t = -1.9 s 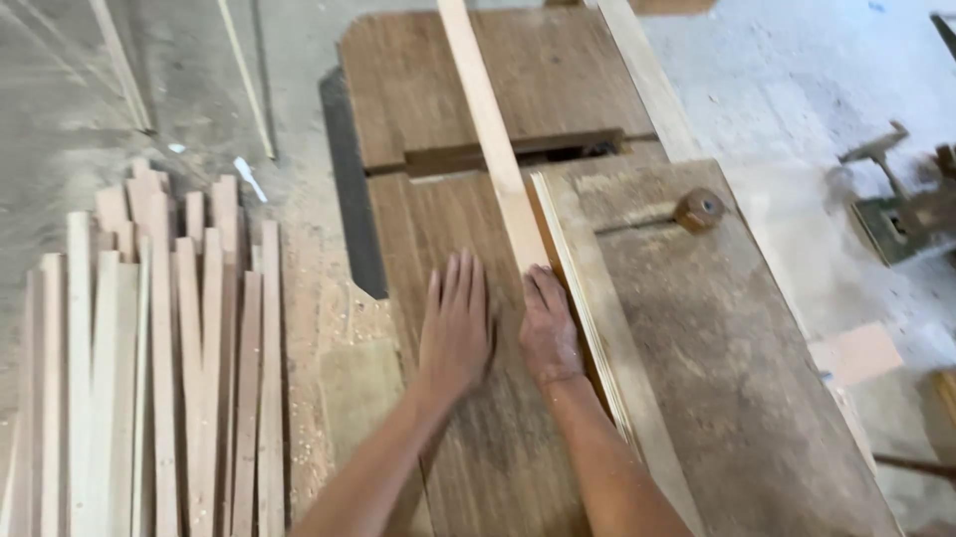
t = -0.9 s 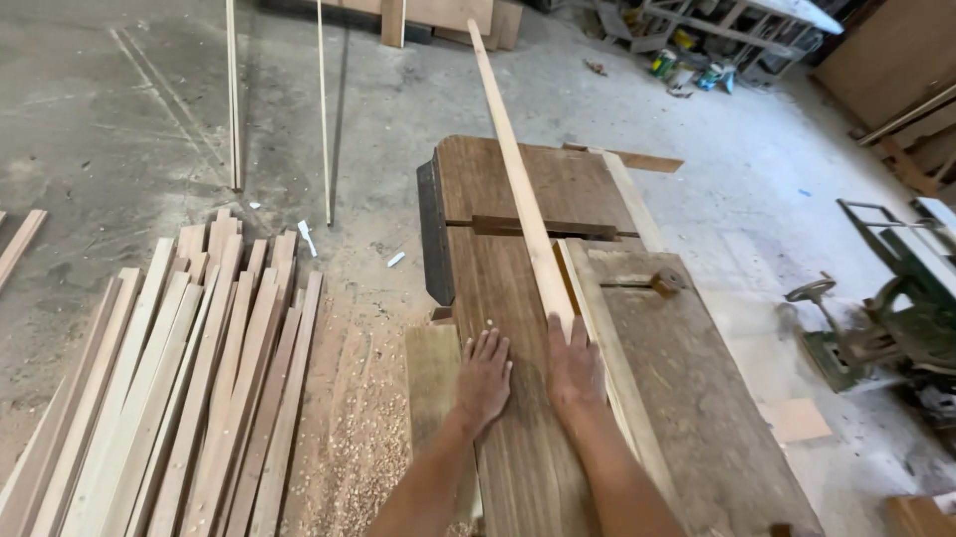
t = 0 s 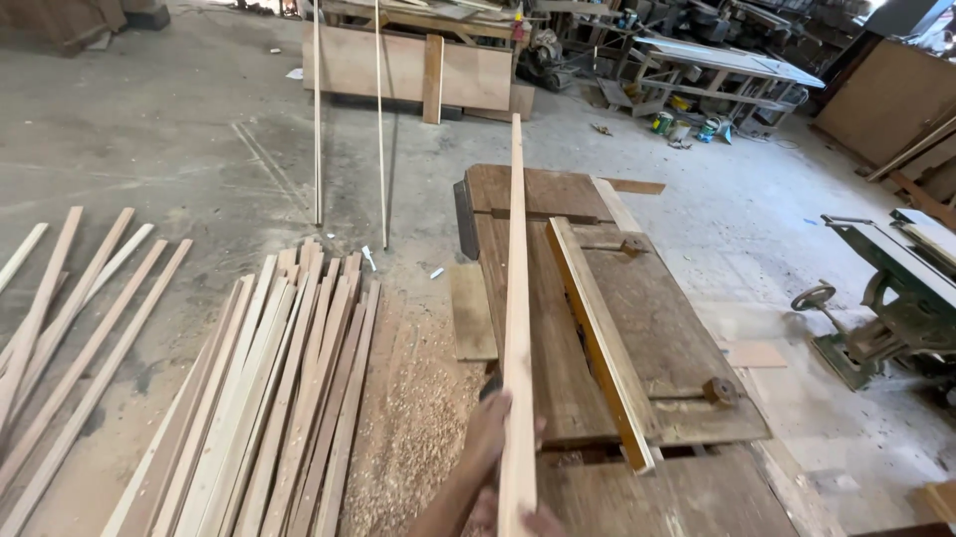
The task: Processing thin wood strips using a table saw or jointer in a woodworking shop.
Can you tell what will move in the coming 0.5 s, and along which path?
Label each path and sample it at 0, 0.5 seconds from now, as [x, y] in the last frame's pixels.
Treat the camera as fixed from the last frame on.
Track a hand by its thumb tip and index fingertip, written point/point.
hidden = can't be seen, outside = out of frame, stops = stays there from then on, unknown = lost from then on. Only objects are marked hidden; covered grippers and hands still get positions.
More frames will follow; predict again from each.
long pale wood strip: [517, 328] [563, 332]
left hand: [506, 395]/[526, 400] [534, 269]/[578, 290]
right hand: [526, 491]/[501, 471] [611, 416]/[552, 385]

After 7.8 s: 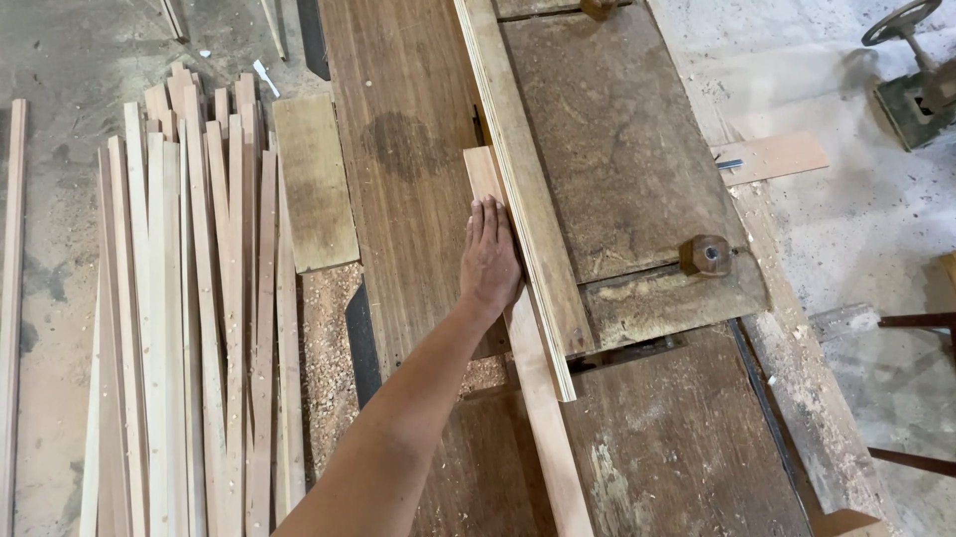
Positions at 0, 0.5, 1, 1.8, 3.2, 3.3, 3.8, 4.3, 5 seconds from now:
long pale wood strip: [556, 462] [555, 458] [548, 419] [542, 383] [515, 286] [512, 280] [504, 247] [499, 221] [489, 184]
left hand: [497, 237]/[497, 203] [500, 220]/[494, 188] [500, 203]/[490, 172] [495, 163]/[481, 135] [481, 92]/[463, 65] [480, 89]/[463, 61] [468, 70]/[457, 43] [467, 54]/[454, 26] [439, 95]/[432, 72]

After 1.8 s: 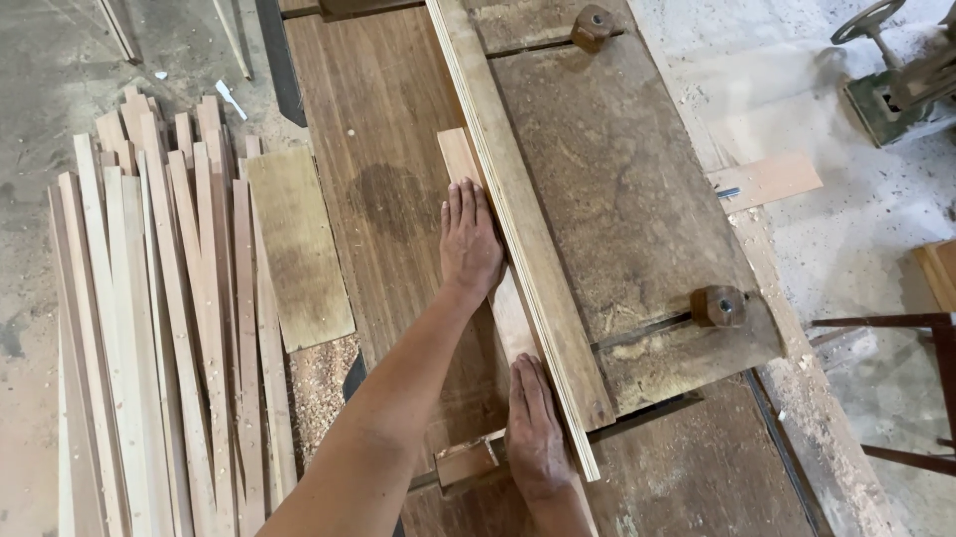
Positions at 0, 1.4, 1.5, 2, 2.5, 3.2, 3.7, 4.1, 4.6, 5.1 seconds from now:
long pale wood strip: [560, 470] [522, 356] [518, 349] [506, 309] [498, 280] [485, 238] [471, 208] [471, 184] [464, 155] [458, 132]
left hand: [490, 216]/[473, 184] [469, 133]/[447, 103] [467, 129]/[446, 98] [453, 107]/[439, 76] [450, 88]/[433, 57] [424, 142]/[414, 116] [523, 344]/[515, 306] [544, 327]/[532, 291] [533, 291]/[517, 257] [532, 262]/[511, 222]
right hand: [529, 403]/[521, 362] [491, 292]/[486, 257] [491, 286]/[485, 252] [482, 258]/[476, 225] [475, 231]/[469, 199] [468, 201]/[458, 166] [452, 173]/[444, 141] [455, 148]/[448, 121] [446, 135]/[442, 103] [443, 124]/[436, 86]

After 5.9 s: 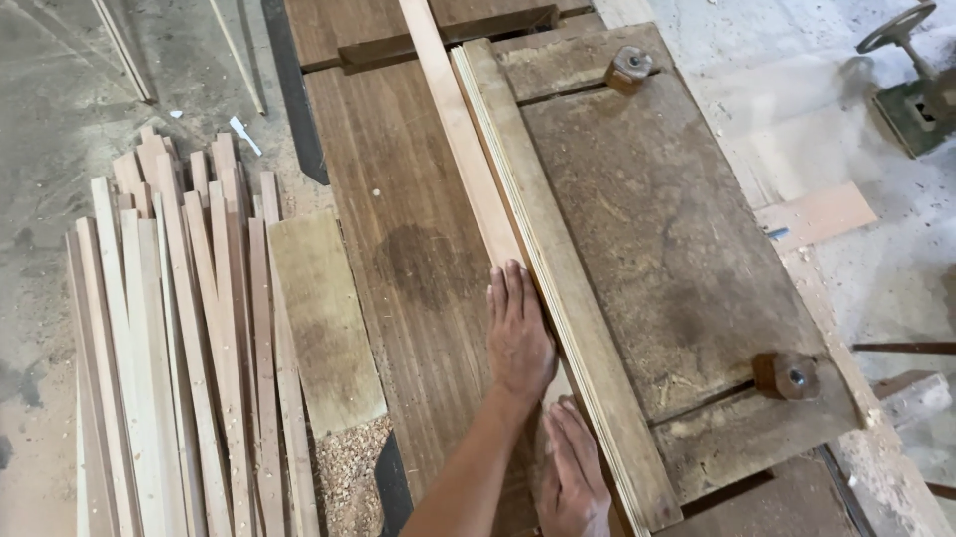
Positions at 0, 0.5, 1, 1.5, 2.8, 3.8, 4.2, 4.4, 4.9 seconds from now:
long pale wood strip: [502, 246] [489, 219] [481, 195] [473, 168] [482, 211] [477, 191] [479, 179] [476, 168] [468, 154]
left hand: [529, 317]/[518, 268] [521, 279]/[507, 243] [514, 252]/[498, 218] [510, 220]/[488, 188] [477, 146]/[462, 118] [505, 390]/[495, 359] [587, 438]/[575, 399] [588, 422]/[576, 384] [587, 379]/[572, 342]
right hand: [558, 440]/[554, 412] [573, 473]/[568, 448] [570, 455]/[559, 422] [555, 417]/[545, 382] [515, 317]/[508, 286] [493, 254]/[486, 226] [492, 233]/[483, 206] [489, 223]/[481, 195] [482, 211]/[476, 177]

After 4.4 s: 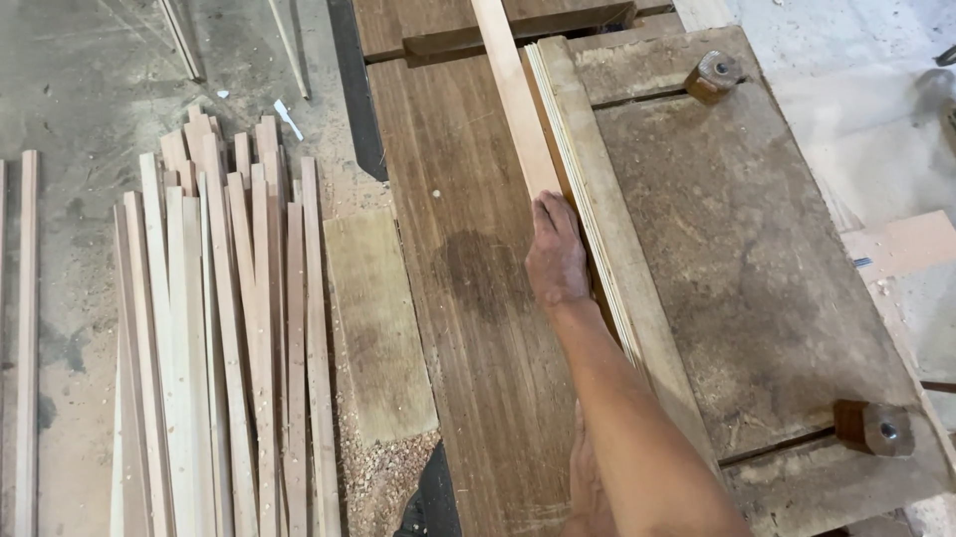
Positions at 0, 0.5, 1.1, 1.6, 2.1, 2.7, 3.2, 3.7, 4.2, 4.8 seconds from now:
long pale wood strip: [538, 172] [533, 157] [543, 178] [565, 254] [560, 236] [574, 268] [575, 279] [570, 261] [561, 245] [553, 221]
left hand: [640, 455]/[629, 412] [649, 413]/[634, 370] [628, 371]/[601, 323] [593, 340]/[587, 294] [592, 302]/[578, 262] [575, 258]/[568, 214] [572, 223]/[554, 185] [559, 191]/[544, 155] [543, 153]/[529, 118] [530, 144]/[521, 110]
right hand: [547, 232]/[541, 201] [538, 218]/[536, 181] [553, 216]/[542, 184] [624, 465]/[621, 432] outside/[638, 517] [642, 508]/[626, 476] [629, 473]/[615, 432] [612, 422]/[600, 390] [591, 374]/[583, 340] [579, 338]/[572, 297]

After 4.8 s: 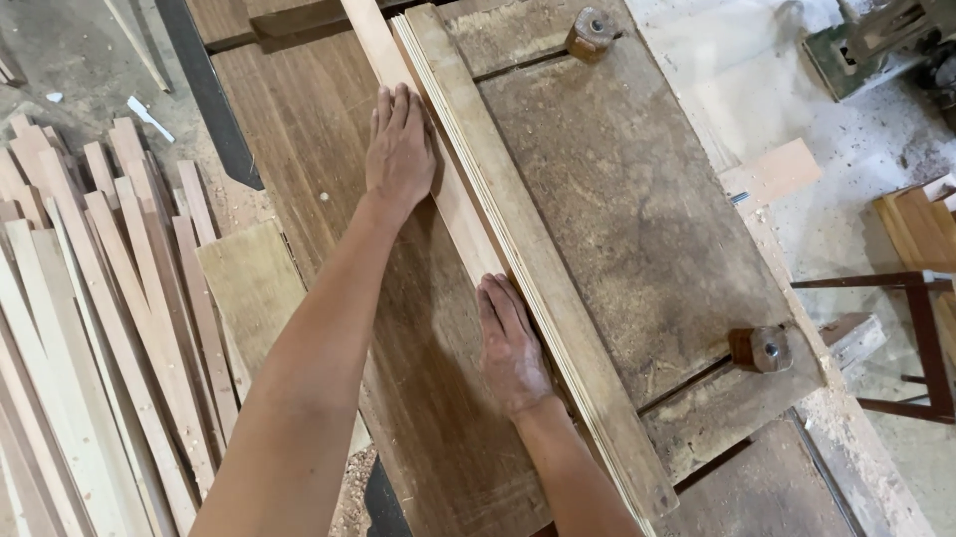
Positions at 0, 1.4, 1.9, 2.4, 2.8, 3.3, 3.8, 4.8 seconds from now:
long pale wood strip: [457, 209] [443, 187] [438, 167] [433, 159] [428, 148] [423, 136] [420, 106] [466, 174]
left hand: [422, 125]/[406, 88] [578, 445]/[567, 404] [568, 416]/[557, 372] [569, 412]/[556, 367] [567, 400]/[550, 358] [556, 382]/[545, 346] [546, 427]/[539, 390] [469, 343]/[467, 284]
right hand: [498, 327]/[486, 288] [463, 250]/[450, 215] [457, 225]/[444, 190] [451, 222]/[442, 185] [447, 214]/[439, 173] [438, 200]/[430, 160] [437, 178]/[424, 134] [412, 212]/[416, 167]

